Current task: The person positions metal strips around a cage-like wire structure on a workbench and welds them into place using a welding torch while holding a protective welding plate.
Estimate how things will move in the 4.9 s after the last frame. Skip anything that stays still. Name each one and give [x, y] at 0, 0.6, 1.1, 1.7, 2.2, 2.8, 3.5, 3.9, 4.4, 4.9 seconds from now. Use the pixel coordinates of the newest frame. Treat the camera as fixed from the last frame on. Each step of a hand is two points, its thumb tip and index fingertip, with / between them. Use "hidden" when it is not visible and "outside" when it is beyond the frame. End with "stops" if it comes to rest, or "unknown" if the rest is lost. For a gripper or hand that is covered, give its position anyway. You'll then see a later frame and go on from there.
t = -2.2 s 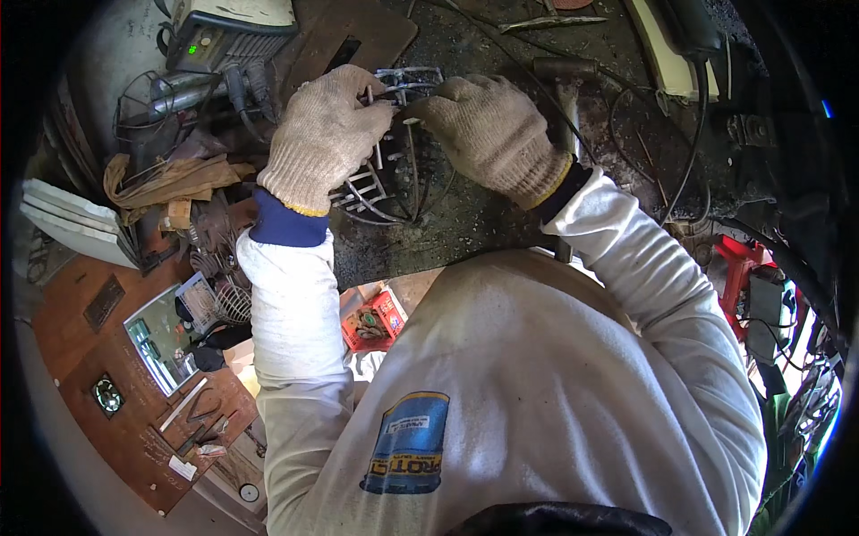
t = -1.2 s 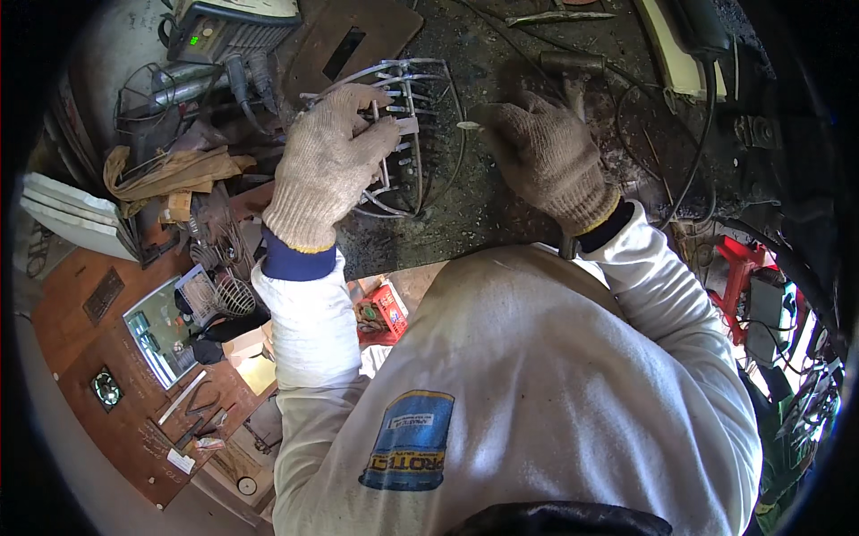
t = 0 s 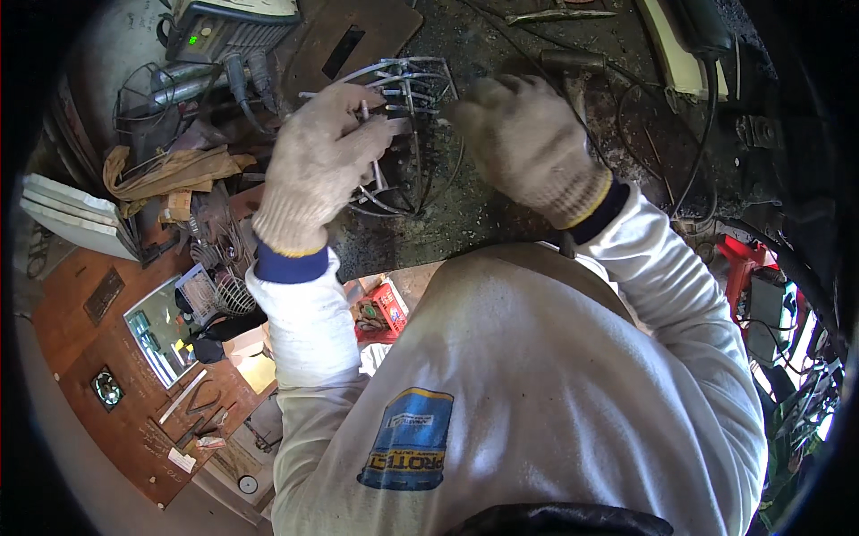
small metal try square: [387, 129] [397, 145] [399, 142] [396, 143] [371, 158] [402, 162] [402, 158] [399, 157] [392, 185] [405, 181]
white chalk piece: [444, 122] [462, 146] [446, 151] [418, 149] [474, 138] [459, 161] [436, 169] [418, 165] [461, 160] [457, 179]
left hand: [383, 128]/[372, 102] [390, 152]/[374, 133] [403, 139]/[376, 127] [393, 138]/[377, 126] [363, 158]/[351, 149] [399, 164]/[382, 164] [400, 157]/[379, 163] [396, 154]/[383, 160] [384, 184]/[372, 190] [399, 183]/[387, 180]
right hand: [474, 133]/[464, 115] [485, 158]/[470, 134] [471, 162]/[454, 139] [446, 159]/[429, 143] [498, 159]/[487, 132] [488, 166]/[470, 149] [463, 179]/[443, 159] [448, 176]/[435, 159] [487, 177]/[472, 149] [485, 187]/[466, 168]

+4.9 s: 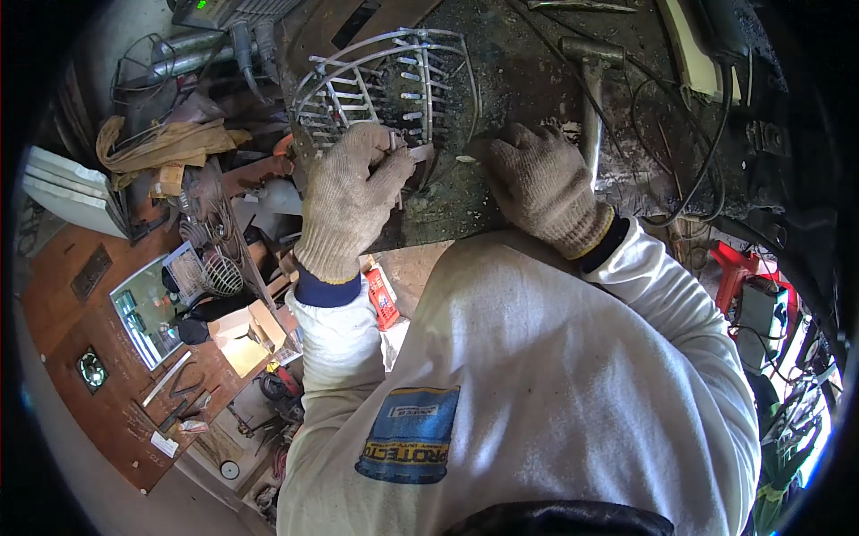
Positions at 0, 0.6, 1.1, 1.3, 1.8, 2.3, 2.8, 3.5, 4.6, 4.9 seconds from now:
small metal try square: [412, 155] [410, 152] [409, 151] [408, 149] [407, 151] [414, 173] [418, 169] [416, 166] stops
white chalk piece: [466, 158] [444, 162] [432, 164] [427, 159] [449, 165] [471, 171] [478, 167] [449, 172] [437, 172] [432, 168]
left hand: [406, 158]/[393, 154] [404, 153]/[391, 148] [406, 150]/[391, 151] [403, 147]/[392, 143] [402, 150]/[390, 147] [412, 178]/[394, 178] [414, 171]/[399, 168] [412, 165]/[400, 165] stops
right hand: [494, 168]/[476, 147] [473, 177]/[456, 152] [460, 176]/[436, 150] [459, 173]/[438, 150] [478, 174]/[467, 153] [497, 178]/[488, 158] [493, 180]/[481, 157] [469, 186]/[456, 163] [463, 194]/[446, 167] [458, 192]/[441, 165]

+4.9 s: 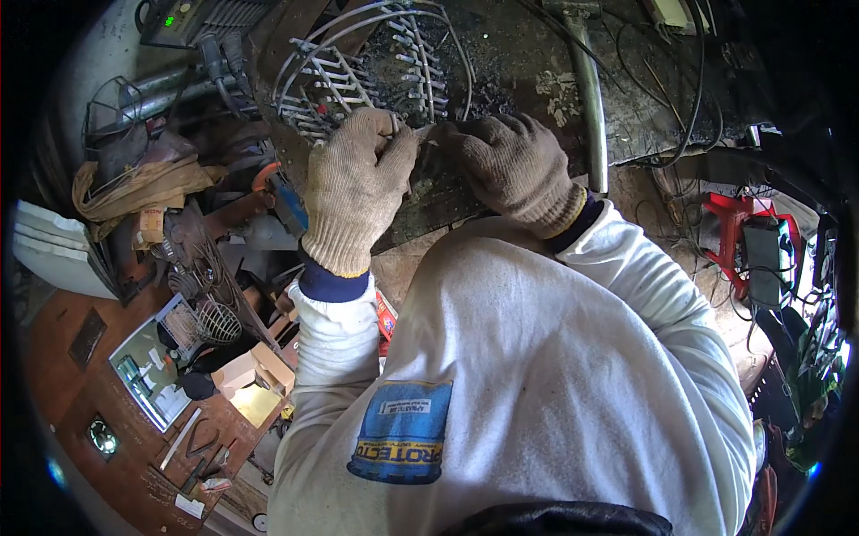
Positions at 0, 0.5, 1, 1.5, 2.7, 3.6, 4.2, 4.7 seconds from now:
small metal try square: [413, 135] [415, 141] [415, 153] [417, 150] [403, 164] [417, 203] stops
white chalk piece: [432, 142] [464, 141] [458, 150] [449, 154] [464, 152] [440, 27] [441, 45] [447, 64]
left hand: [413, 131]/[401, 144] [408, 142]/[396, 144] [409, 157]/[394, 150] [406, 152]/[392, 149] [397, 168]/[387, 163] [412, 216]/[407, 207] stops
right hand: [464, 163]/[441, 137] [491, 155]/[472, 133] [484, 157]/[469, 136] [470, 175]/[458, 145] [486, 176]/[478, 152] [453, 35]/[460, 25] [454, 58]/[459, 45] [464, 76]/[462, 56]

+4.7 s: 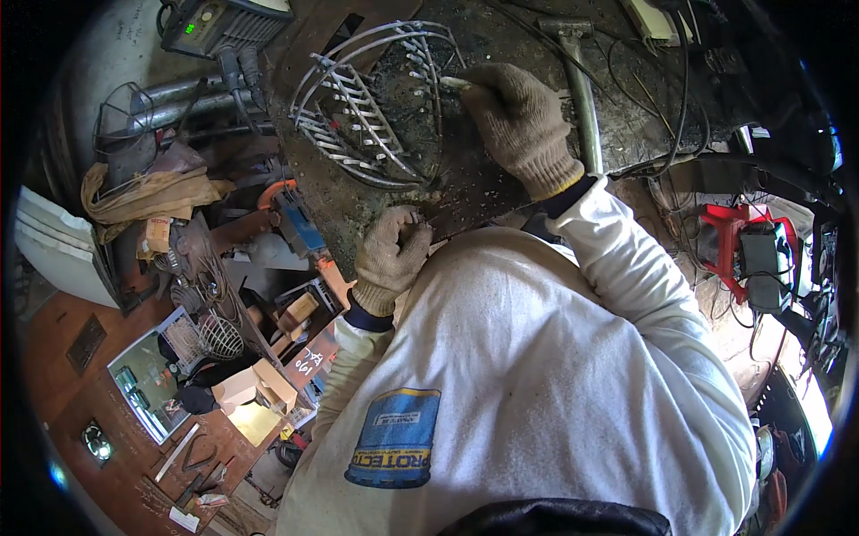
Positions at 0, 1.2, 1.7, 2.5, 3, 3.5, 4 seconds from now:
small metal try square: [424, 216] [428, 215] [427, 216] [430, 221] [423, 209] [406, 217] [352, 202]
white chalk piece: [454, 82] [454, 132] [454, 147] [483, 130] [497, 105] [485, 54] [512, 111]
left hand: [421, 229]/[415, 220] [426, 228]/[417, 218] [427, 229]/[418, 219] [430, 225]/[422, 216] [414, 221]/[405, 213] [407, 223]/[400, 218] [349, 212]/[341, 214]
right hand: [469, 93]/[467, 75] [473, 141]/[468, 124] [471, 157]/[467, 143] [501, 140]/[497, 129] [511, 114]/[509, 104] [496, 65]/[500, 49] [527, 116]/[526, 102]

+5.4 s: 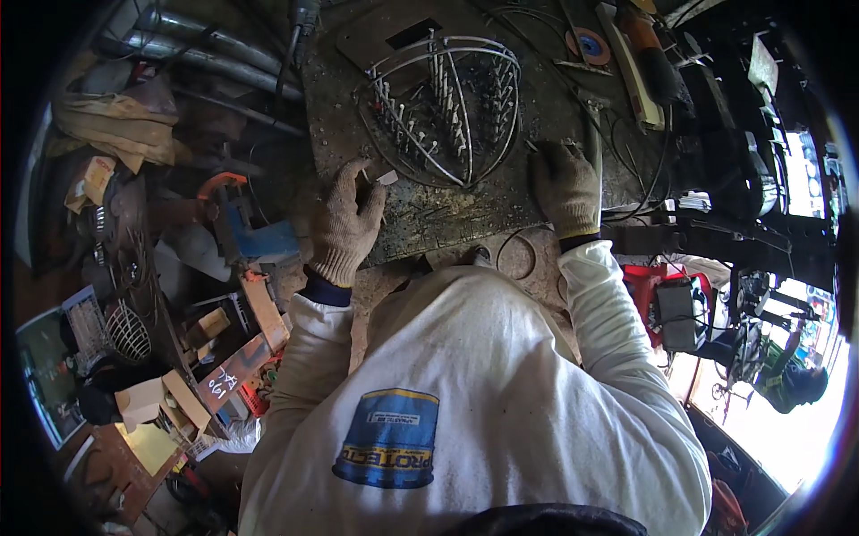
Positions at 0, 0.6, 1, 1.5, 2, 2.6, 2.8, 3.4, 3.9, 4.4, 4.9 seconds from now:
small metal try square: [381, 181] [359, 177] [357, 174] [374, 172] [404, 182] [400, 181] [386, 168] [340, 131] [383, 47] [373, 41] [357, 43]
white chalk piece: [532, 145] [526, 144] [525, 145] [529, 144] [546, 148] [548, 143] [550, 143] [556, 140] [548, 142] [544, 144] [536, 141]
left hand: [378, 184]/[366, 160] [365, 185]/[350, 164] [364, 180]/[347, 160] [372, 179]/[357, 161] [394, 194]/[392, 175] [391, 191]/[389, 170] [405, 193]/[398, 172] [323, 145]/[318, 142] [362, 42]/[361, 30] [356, 39]/[349, 20] [351, 58]/[345, 44]
right hand: [539, 153]/[542, 146] [531, 154]/[534, 145] [529, 153]/[532, 145] [536, 154]/[540, 145] [547, 157]/[553, 148] [547, 151]/[553, 142] [567, 158]/[569, 148] [556, 146]/[558, 140] [543, 145]/[551, 148] stops

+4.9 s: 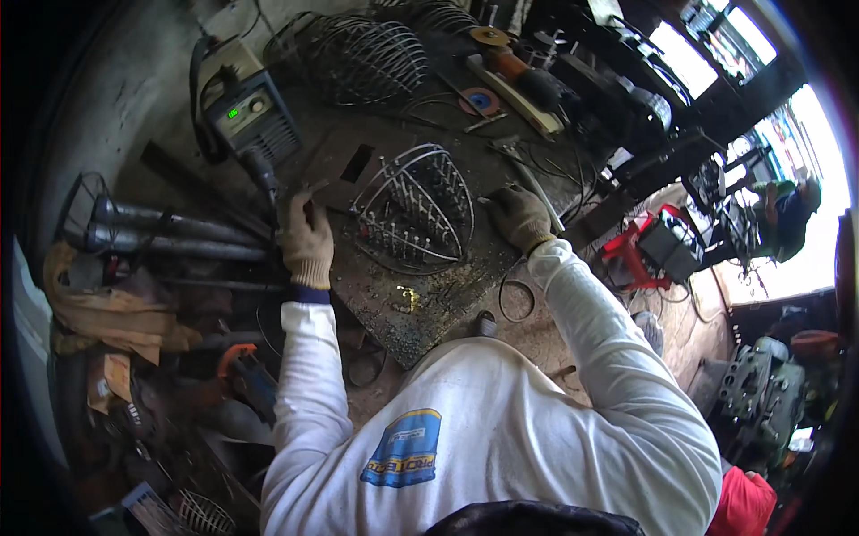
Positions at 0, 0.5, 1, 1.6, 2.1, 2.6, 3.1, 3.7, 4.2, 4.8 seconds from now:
white chalk piece: [483, 200] [477, 171] hidden hidden hidden hidden hidden [480, 171] stops
curved rusty metal rod: hidden hidden hidden hidden hidden [205, 446] [196, 456] [364, 351] [511, 256] [554, 377]
left hand: [320, 203]/[310, 194] [311, 314]/[303, 306] [395, 413]/[392, 415] [443, 448]/[441, 448] [247, 452]/[252, 449] [202, 451]/[210, 457] [195, 471]/[191, 471] [319, 402]/[323, 385] [452, 322]/[457, 305] [486, 420]/[484, 422]
right hand: [490, 204]/[492, 198] [491, 170]/[492, 164] [500, 248]/[498, 225] [466, 357]/[448, 350] [367, 349]/[370, 341] [370, 365]/[373, 357] [367, 382]/[363, 371] [425, 347]/[411, 348] [569, 265]/[549, 275] [620, 337]/[612, 357]

